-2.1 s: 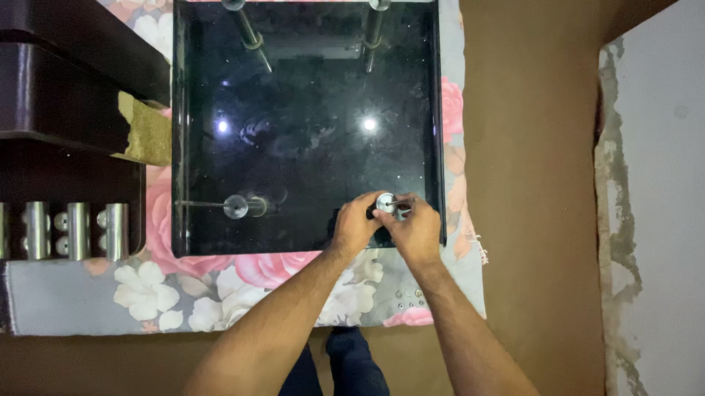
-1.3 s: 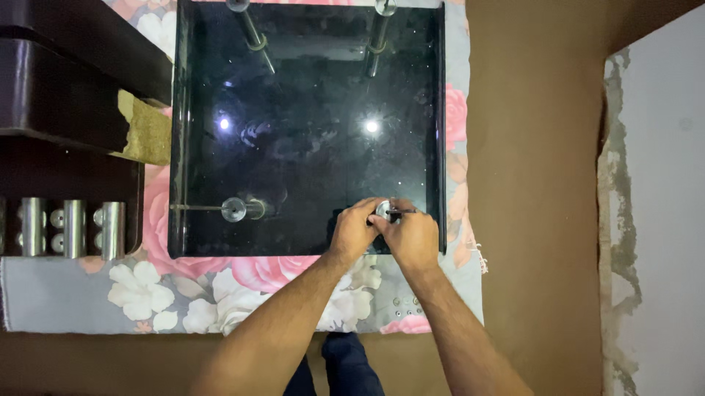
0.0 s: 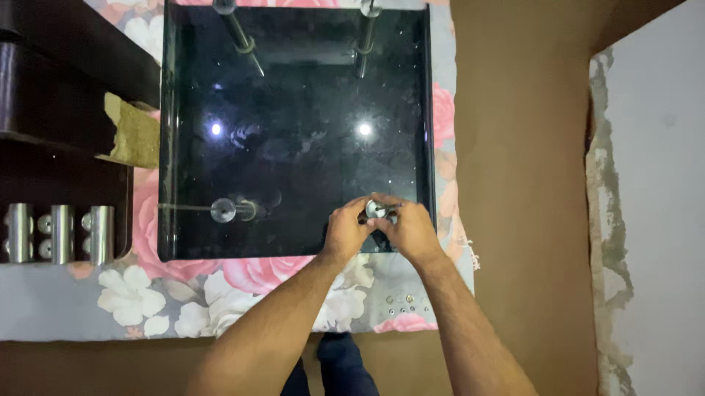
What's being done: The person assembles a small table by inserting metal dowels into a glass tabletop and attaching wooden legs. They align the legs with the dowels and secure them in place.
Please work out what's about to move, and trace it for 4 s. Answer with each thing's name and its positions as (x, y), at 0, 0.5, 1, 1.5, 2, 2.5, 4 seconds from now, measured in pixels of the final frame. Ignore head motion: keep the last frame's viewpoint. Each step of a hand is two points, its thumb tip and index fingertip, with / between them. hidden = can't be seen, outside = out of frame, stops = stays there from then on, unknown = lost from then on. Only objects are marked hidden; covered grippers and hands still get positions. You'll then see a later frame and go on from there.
chipped U-shaped wooden leg: (53, 99) (53, 99) (53, 99) (53, 99) (53, 99) (53, 99) outside
metal dowel with round cap: (374, 209) (355, 225) stops
left hand: (376, 221)/(374, 198) (372, 233)/(362, 196) (208, 298)/(148, 229) outside outside outside outside
right hand: (367, 223)/(373, 194) (364, 231)/(406, 194) (399, 302)/(449, 259) (138, 392)/(218, 319) outside outside outside

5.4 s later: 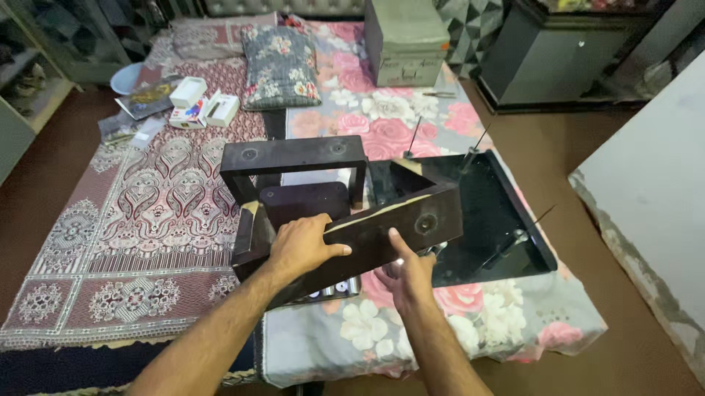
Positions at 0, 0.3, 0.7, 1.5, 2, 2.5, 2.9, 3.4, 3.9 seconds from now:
chipped U-shaped wooden leg: (355, 242) (420, 239) (480, 230) (491, 153) (464, 125) (452, 100) (441, 99) (448, 111) (449, 112)
left hand: (349, 254)/(329, 229) (428, 268)/(408, 239) (487, 243)/(491, 237) (427, 142)/(419, 144) (412, 124)/(401, 125) (412, 100)/(403, 102) (402, 95)/(396, 100) (407, 107)/(403, 109) (408, 110)/(402, 110)
right hand: (394, 234)/(409, 233) (466, 220)/(431, 227) (514, 222)/(499, 223) (521, 151)/(517, 148) (522, 121)/(516, 120) (504, 94)/(493, 95) (495, 90)/(488, 92) (496, 105)/(492, 104) (497, 106)/(492, 107)

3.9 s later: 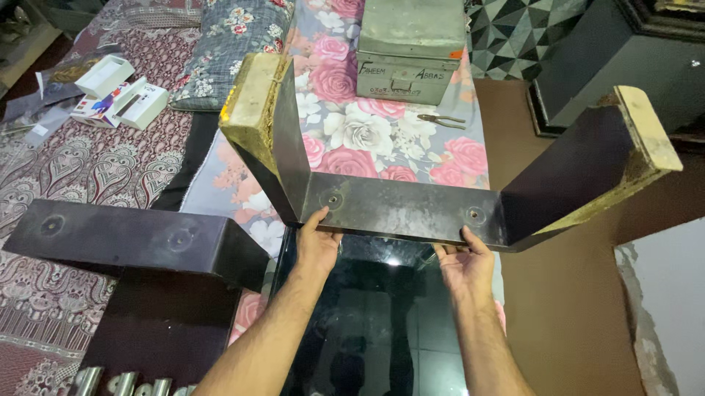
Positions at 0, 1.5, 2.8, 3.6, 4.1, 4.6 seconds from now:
left hand: (324, 211)/(321, 204) (324, 211)/(320, 202) (326, 220)/(318, 202) (318, 213)/(321, 205) (333, 241)/(326, 220) (320, 214)/(318, 205)
right hand: (466, 230)/(462, 226) (468, 231)/(463, 224) (465, 231)/(459, 223) (421, 224)/(416, 223) (393, 221)/(392, 220) (393, 222)/(392, 223)

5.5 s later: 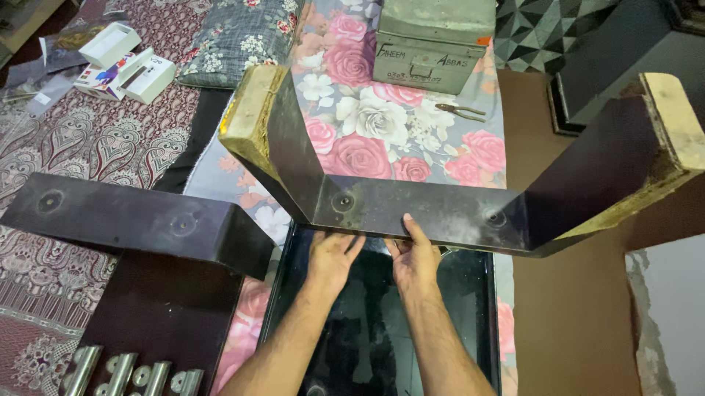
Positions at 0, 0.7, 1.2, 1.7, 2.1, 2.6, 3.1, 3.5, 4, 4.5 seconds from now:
chipped U-shaped wooden leg: (419, 213) (418, 212) (413, 210) (413, 211) (412, 210) (405, 222) (400, 225) (398, 228) (400, 228) (407, 233)
left hand: (341, 235)/(335, 214) (358, 220)/(337, 211) (436, 232)/(413, 216) (438, 233)/(411, 216) (437, 234)/(406, 217) (427, 240)/(402, 229) (421, 247)/(396, 232) (419, 247)/(398, 234) (366, 234)/(347, 242) (346, 235)/(311, 231)
right hand: (408, 219)/(412, 216) (509, 231)/(494, 221) (503, 229)/(487, 224) (502, 230)/(488, 223) (495, 233)/(485, 227) (485, 240)/(502, 233) (473, 248)/(488, 240) (472, 246)/(485, 238) (469, 248)/(471, 249) (465, 252)/(470, 252)

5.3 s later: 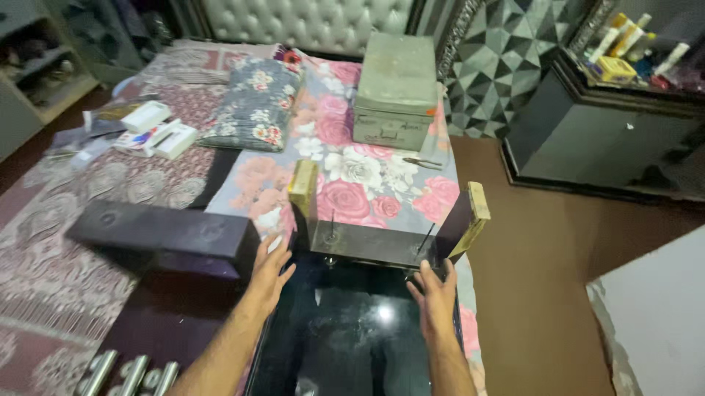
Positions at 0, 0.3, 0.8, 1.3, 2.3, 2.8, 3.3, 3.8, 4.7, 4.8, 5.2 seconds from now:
dark U-shaped wooden leg: (157, 229) (157, 229) (157, 229) (157, 229) (157, 262) (146, 301) (140, 317) (120, 315) outside outside outside
left hand: (282, 243)/(276, 235) (221, 283)/(219, 265) (38, 364)/(56, 334) (2, 342)/(0, 306) (132, 276)/(131, 237) (118, 312)/(130, 279) (89, 331)/(91, 303) outside outside outside outside
right hand: (425, 266)/(444, 262) (426, 302)/(446, 283) (297, 332)/(328, 298) (140, 307)/(179, 282) (140, 308)/(145, 272) (105, 329)/(146, 300) (171, 306)/(181, 325) (168, 312)/(174, 308) outside outside outside

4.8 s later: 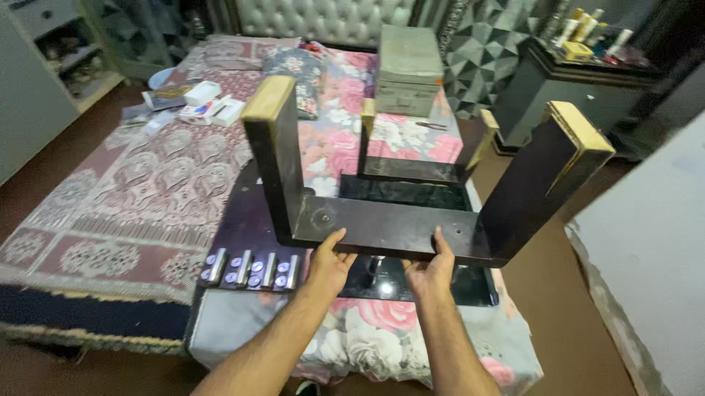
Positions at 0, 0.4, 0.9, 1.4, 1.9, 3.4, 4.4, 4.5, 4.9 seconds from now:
dark U-shaped wooden leg: (389, 228) (423, 221) (442, 203) (440, 212) stops
left hand: (341, 234)/(342, 231) (369, 218)/(368, 216) (373, 196)/(368, 195) (385, 220)/(378, 221) (385, 223)/(386, 224) (388, 221)/(390, 215) stops
right hand: (437, 230)/(429, 227) (473, 225)/(464, 221) (479, 212)/(474, 208) (482, 207)/(473, 203) (482, 210)/(474, 207) (470, 215)/(462, 212) (452, 217)/(449, 218) (448, 219)/(446, 220) (432, 216)/(429, 218)

